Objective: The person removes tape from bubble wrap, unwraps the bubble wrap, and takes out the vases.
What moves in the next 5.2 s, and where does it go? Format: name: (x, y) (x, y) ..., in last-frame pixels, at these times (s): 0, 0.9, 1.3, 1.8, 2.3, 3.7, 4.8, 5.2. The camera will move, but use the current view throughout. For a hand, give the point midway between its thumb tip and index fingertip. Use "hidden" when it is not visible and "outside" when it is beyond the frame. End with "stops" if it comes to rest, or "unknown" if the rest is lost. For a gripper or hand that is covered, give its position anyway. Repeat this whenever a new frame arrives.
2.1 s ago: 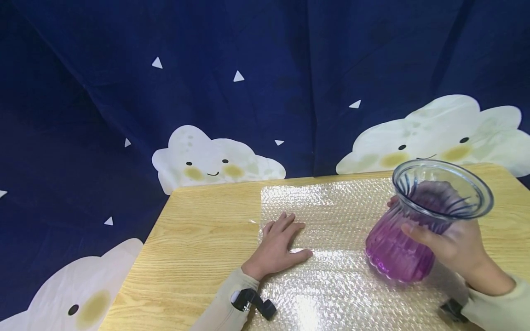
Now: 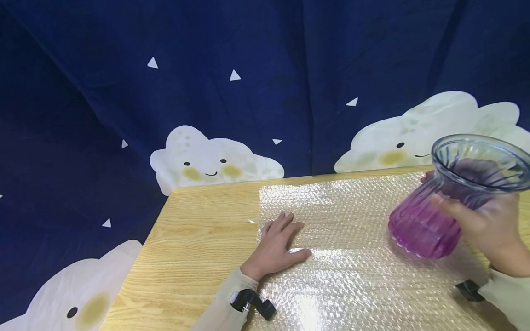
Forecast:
purple and blue glass vase: (451, 200) (465, 193) (469, 192) (480, 190) (492, 189) (506, 191) stops
right hand: (444, 179) (460, 170) (462, 166) (474, 163) (498, 159) (522, 155) stops

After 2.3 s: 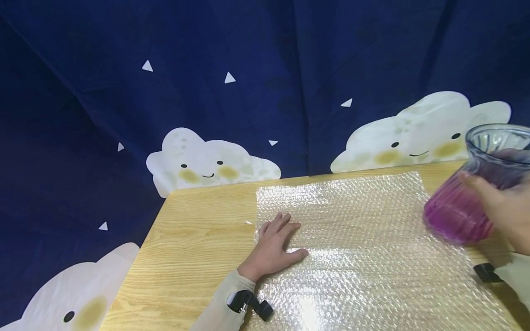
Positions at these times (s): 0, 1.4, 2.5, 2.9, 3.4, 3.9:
purple and blue glass vase: (483, 188) (496, 189) stops
right hand: (488, 158) (511, 155) stops

